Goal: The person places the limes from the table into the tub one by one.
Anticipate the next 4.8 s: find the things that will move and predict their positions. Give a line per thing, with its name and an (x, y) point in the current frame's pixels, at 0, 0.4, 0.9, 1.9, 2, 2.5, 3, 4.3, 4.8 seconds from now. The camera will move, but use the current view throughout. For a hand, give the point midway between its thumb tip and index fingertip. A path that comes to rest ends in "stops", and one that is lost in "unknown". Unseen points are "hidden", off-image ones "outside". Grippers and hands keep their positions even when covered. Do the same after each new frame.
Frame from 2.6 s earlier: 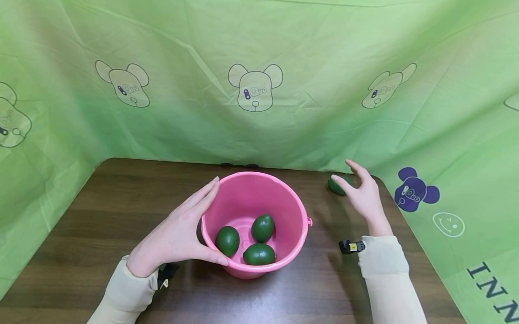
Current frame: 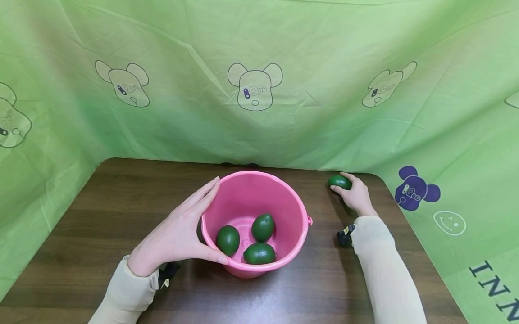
green lime: (340, 184) (342, 183) (342, 180) (340, 171) (340, 170) (337, 166) (335, 163) (327, 155) (323, 153)
right hand: (351, 178) (353, 177) (353, 175) (351, 166) (351, 165) (348, 161) (346, 158) (339, 151) (334, 150)

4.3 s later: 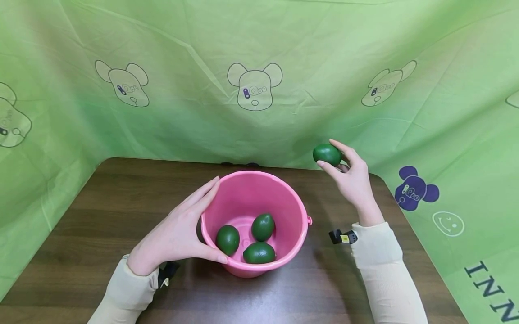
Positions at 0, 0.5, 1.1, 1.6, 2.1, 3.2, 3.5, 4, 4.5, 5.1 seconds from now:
green lime: (327, 155) (323, 153) (316, 155) (311, 157) (304, 161) (282, 176) (276, 180) (268, 186) (263, 191) (258, 198)
right hand: (338, 151) (334, 149) (327, 152) (321, 155) (314, 159) (294, 175) (287, 181) (279, 188) (272, 193) (267, 200)

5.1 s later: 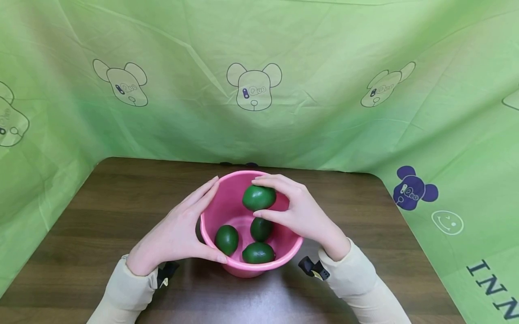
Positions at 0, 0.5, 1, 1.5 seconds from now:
green lime: (259, 197) (241, 223) stops

